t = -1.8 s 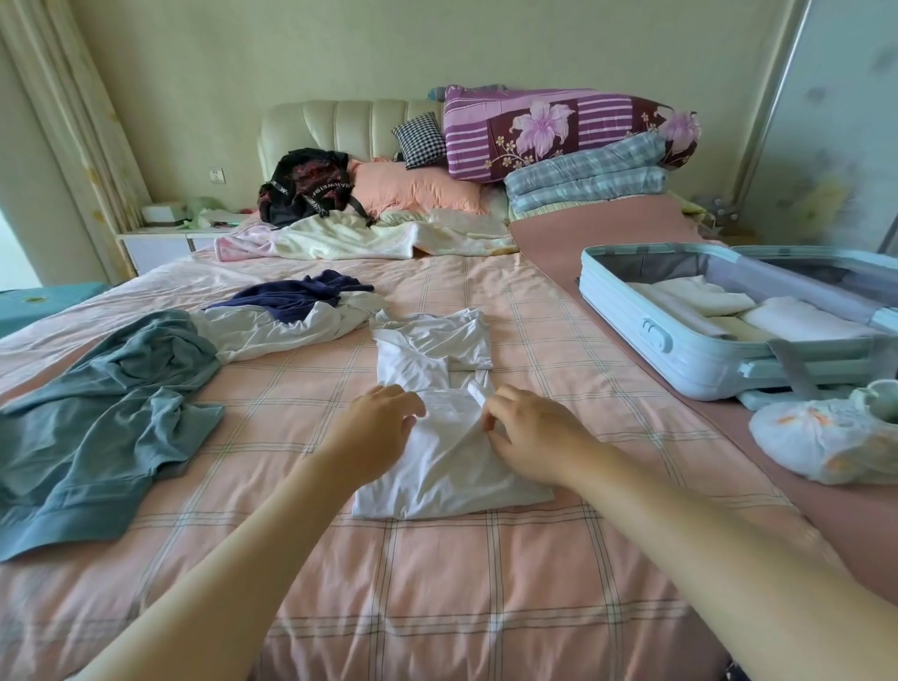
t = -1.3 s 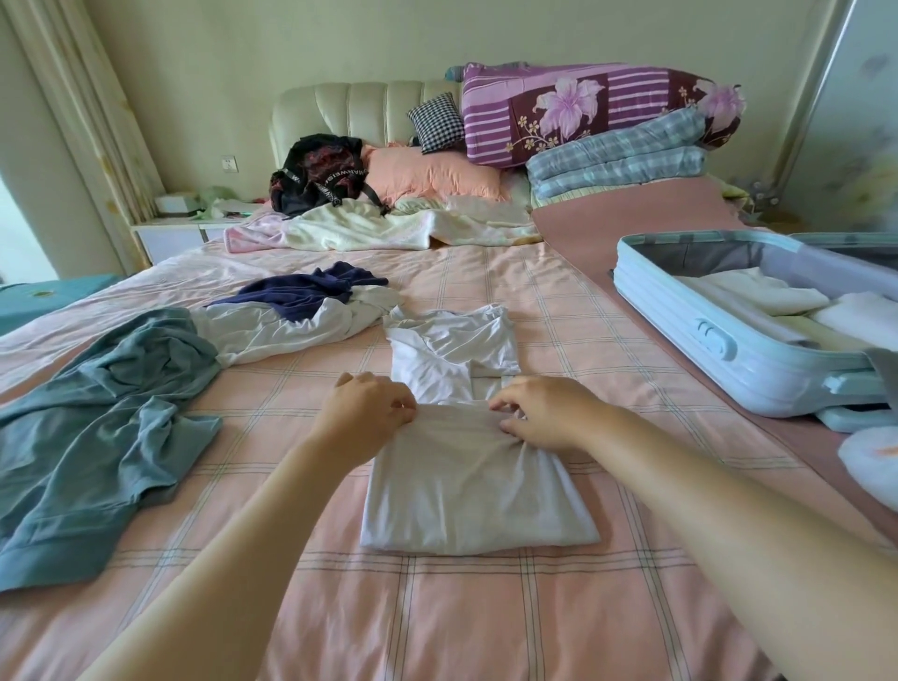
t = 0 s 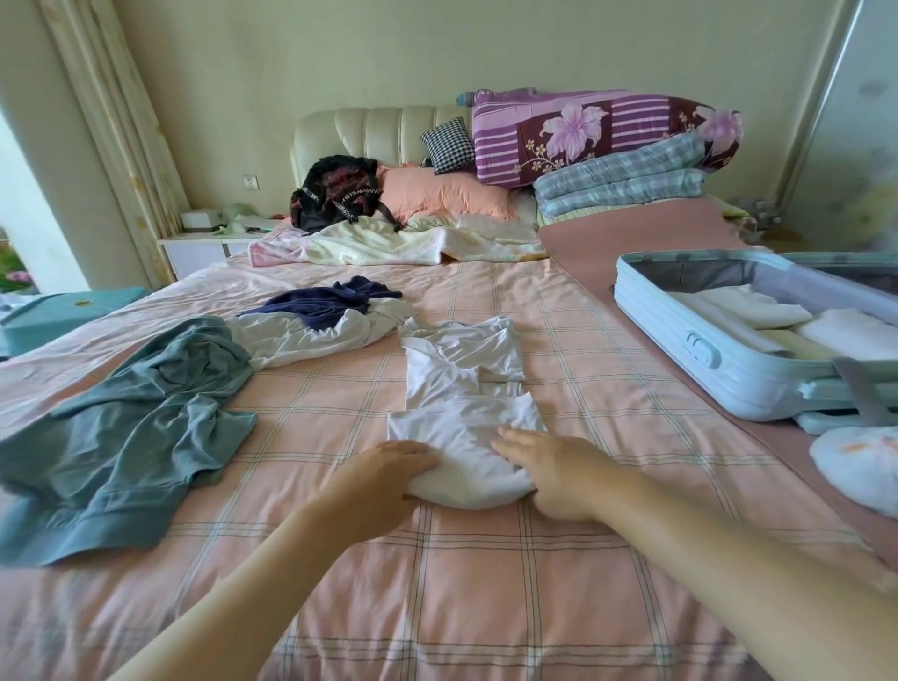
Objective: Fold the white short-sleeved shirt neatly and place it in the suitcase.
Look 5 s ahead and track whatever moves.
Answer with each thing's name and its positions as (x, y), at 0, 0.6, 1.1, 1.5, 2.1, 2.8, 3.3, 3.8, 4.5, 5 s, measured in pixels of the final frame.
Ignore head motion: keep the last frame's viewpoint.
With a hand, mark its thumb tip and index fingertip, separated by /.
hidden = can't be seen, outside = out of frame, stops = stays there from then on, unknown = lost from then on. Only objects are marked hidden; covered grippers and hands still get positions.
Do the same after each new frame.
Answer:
white short-sleeved shirt: (463, 413) (476, 414) (473, 413) (474, 408) (473, 404) (476, 411) (473, 412) (467, 416) (482, 413) (475, 411)
left hand: (411, 490)/(442, 454) (409, 371)/(412, 369) (428, 375)/(408, 398) (405, 380)/(399, 391) (431, 479)/(422, 452) (419, 481)/(438, 435) (426, 380)/(434, 373) (411, 372)/(403, 369) (474, 394)/(479, 375) (475, 409)/(471, 382)
right hand: (543, 488)/(492, 440) (535, 381)/(523, 373) (528, 390)/(537, 395) (541, 387)/(536, 381) (531, 462)/(541, 449) (561, 475)/(518, 425) (528, 378)/(525, 369) (537, 374)/(526, 370) (527, 391)/(542, 400) (491, 420)/(498, 385)

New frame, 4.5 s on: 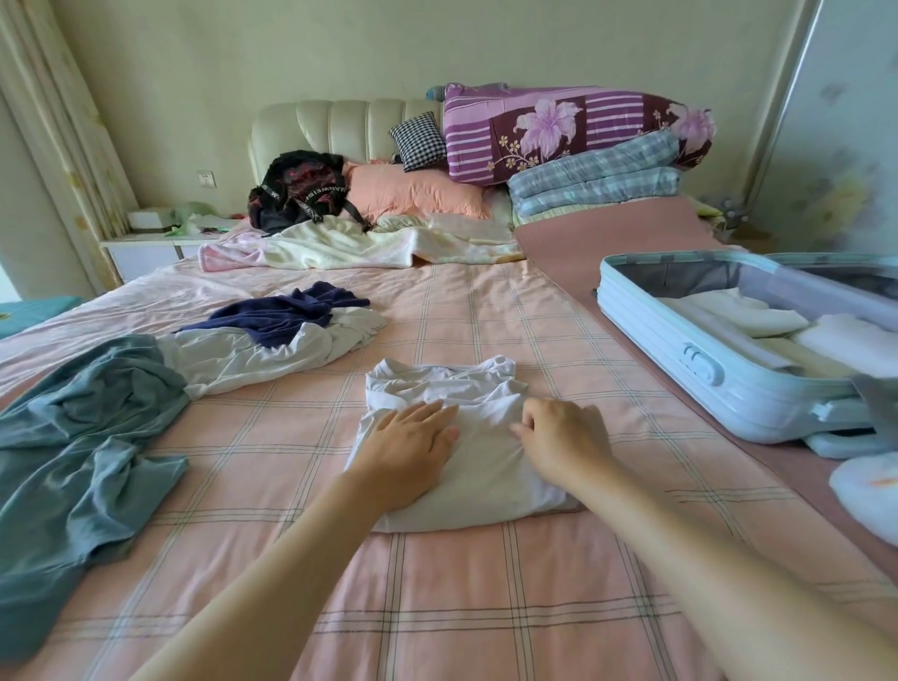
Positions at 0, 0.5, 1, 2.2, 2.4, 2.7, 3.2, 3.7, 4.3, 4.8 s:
white short-sleeved shirt: (460, 447) (452, 444) (447, 446) (454, 447) (445, 449) (439, 441) (441, 446) (457, 444) (448, 439) (430, 439)
left hand: (451, 425)/(456, 400) (452, 443)/(447, 408) (416, 552)/(417, 443) (422, 511)/(423, 440) (388, 507)/(377, 484) (348, 461)/(338, 473) (414, 519)/(438, 434) (386, 447)/(376, 441) (454, 441)/(456, 411) (384, 465)/(374, 461)
right hand: (511, 418)/(529, 429) (471, 456)/(477, 411) (498, 538)/(461, 444) (524, 434)/(511, 421) (506, 501)/(512, 476) (536, 472)/(535, 474) (527, 492)/(470, 426) (539, 426)/(557, 425) (466, 425)/(461, 409) (478, 451)/(469, 406)

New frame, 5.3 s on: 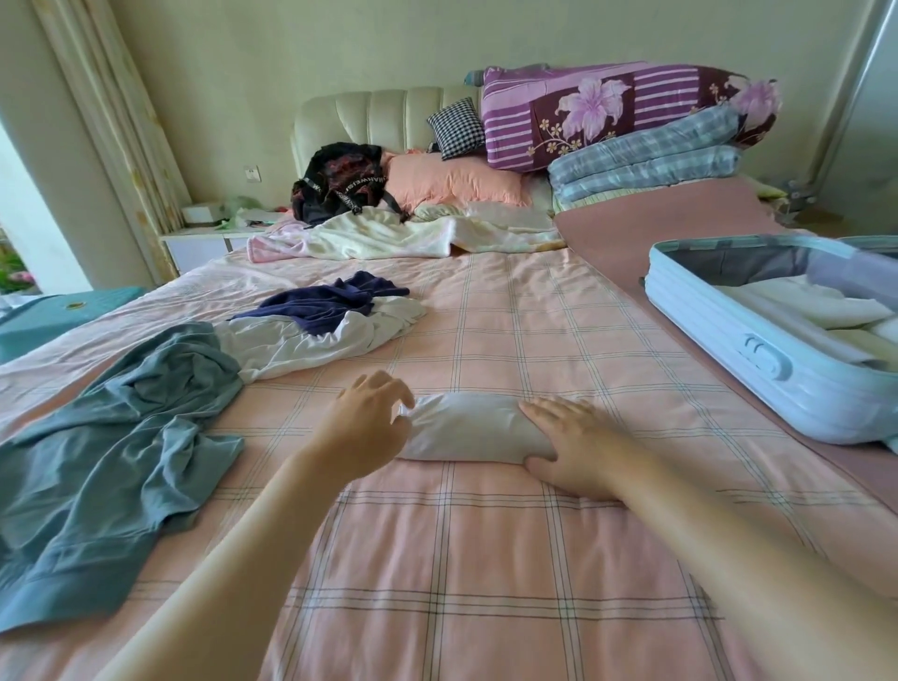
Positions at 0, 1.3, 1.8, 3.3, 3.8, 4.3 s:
white short-sleeved shirt: (470, 428) (504, 439) (502, 437) (461, 438) (405, 460) (403, 464)
left hand: (401, 412)/(414, 407) (446, 435)/(429, 421) (544, 432)/(540, 408) (414, 419)/(424, 409) (397, 415)/(415, 410) (382, 441)/(390, 418)
right hand: (523, 458)/(521, 399) (577, 413)/(586, 423) (571, 412)/(573, 406) (471, 437)/(490, 378) (385, 477)/(376, 450) (431, 469)/(386, 431)

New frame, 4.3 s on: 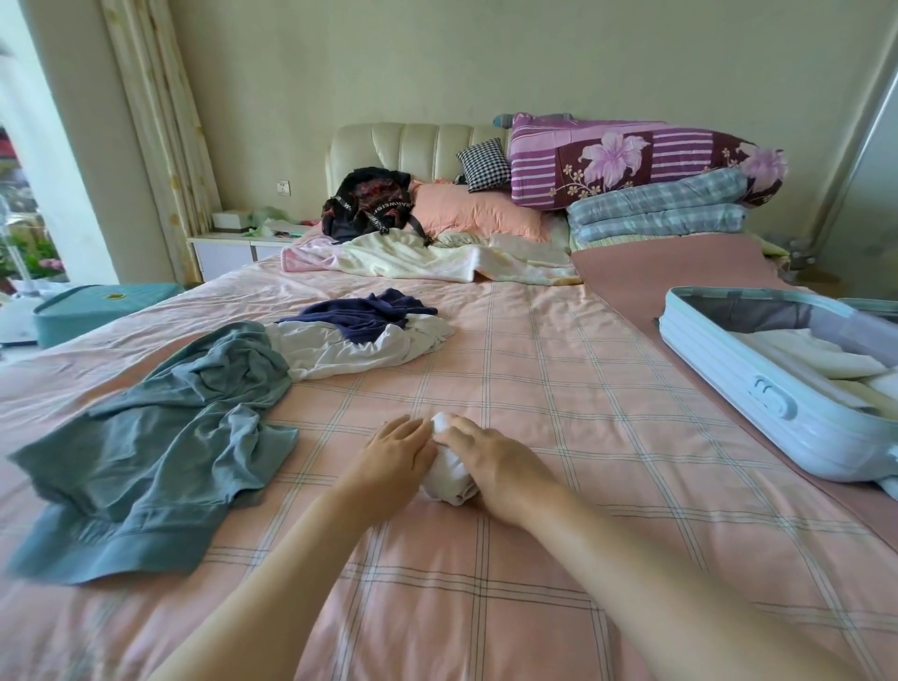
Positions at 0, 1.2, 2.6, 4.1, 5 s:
white short-sleeved shirt: (446, 463) (509, 435) outside (829, 351) (861, 347)
left hand: (431, 441)/(434, 422) (501, 420)/(486, 387) (859, 295)/(839, 265) (859, 376)/(818, 337) (613, 288)/(606, 296)
right hand: (472, 470)/(434, 432) (522, 461)/(520, 410) (893, 309)/outside (823, 349)/(799, 341) (637, 282)/(622, 282)

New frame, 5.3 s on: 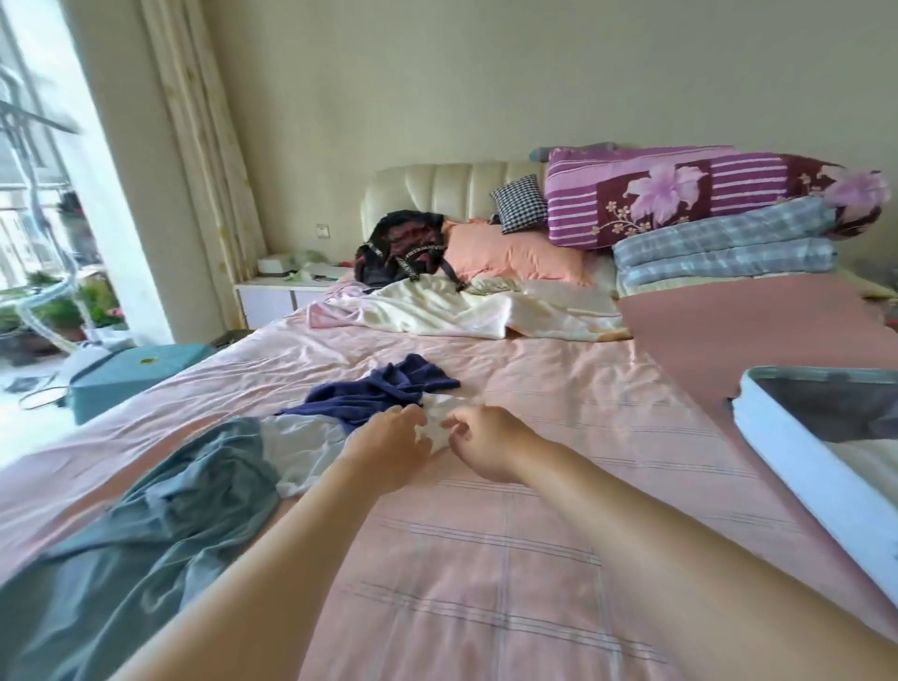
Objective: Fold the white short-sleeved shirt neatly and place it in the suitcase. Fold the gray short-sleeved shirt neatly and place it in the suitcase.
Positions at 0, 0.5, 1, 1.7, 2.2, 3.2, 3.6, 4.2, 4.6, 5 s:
gray-blue short-sleeved polo shirt: (147, 541) (161, 553) (104, 645) outside outside outside outside outside outside outside
left hand: (427, 432)/(425, 417) (217, 490)/(195, 461) (245, 521)/(250, 491) outside/(431, 671) outside (276, 643)/(273, 638) outside outside outside outside
right hand: (455, 430)/(441, 421) (245, 495)/(241, 443) (307, 520)/(308, 522) outside/(506, 625) outside (504, 579)/(492, 546) outside outside outside outside/(526, 636)

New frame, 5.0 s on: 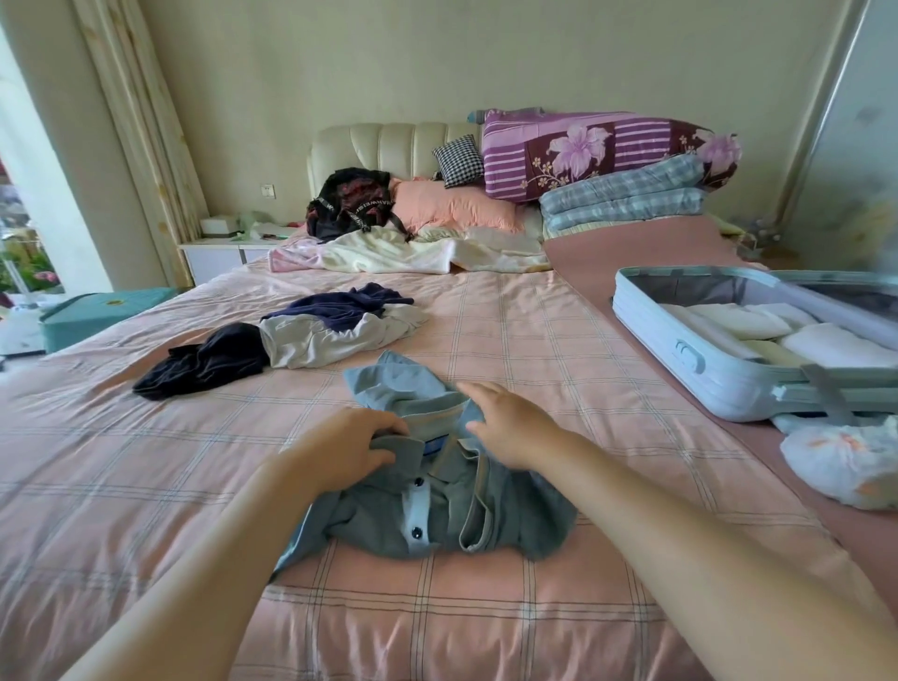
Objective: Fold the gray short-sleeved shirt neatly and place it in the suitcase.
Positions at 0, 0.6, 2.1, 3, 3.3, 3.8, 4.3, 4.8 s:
gray-blue short-sleeved polo shirt: (428, 475) (448, 411) (438, 353) (433, 351) (432, 402) (439, 378) (430, 435) (442, 449)
left hand: (389, 456)/(411, 426) (403, 312)/(394, 314) (335, 353)/(354, 355) (343, 322)/(363, 315) (338, 384)/(359, 384) (420, 436)/(439, 438) (418, 473)/(423, 487) (557, 428)/(520, 426)
right hand: (470, 419)/(460, 379) (499, 323)/(497, 334) (537, 384)/(525, 389) (515, 331)/(496, 328) (511, 383)/(491, 353) (506, 436)/(471, 407) (482, 439)/(473, 463) (551, 390)/(549, 373)

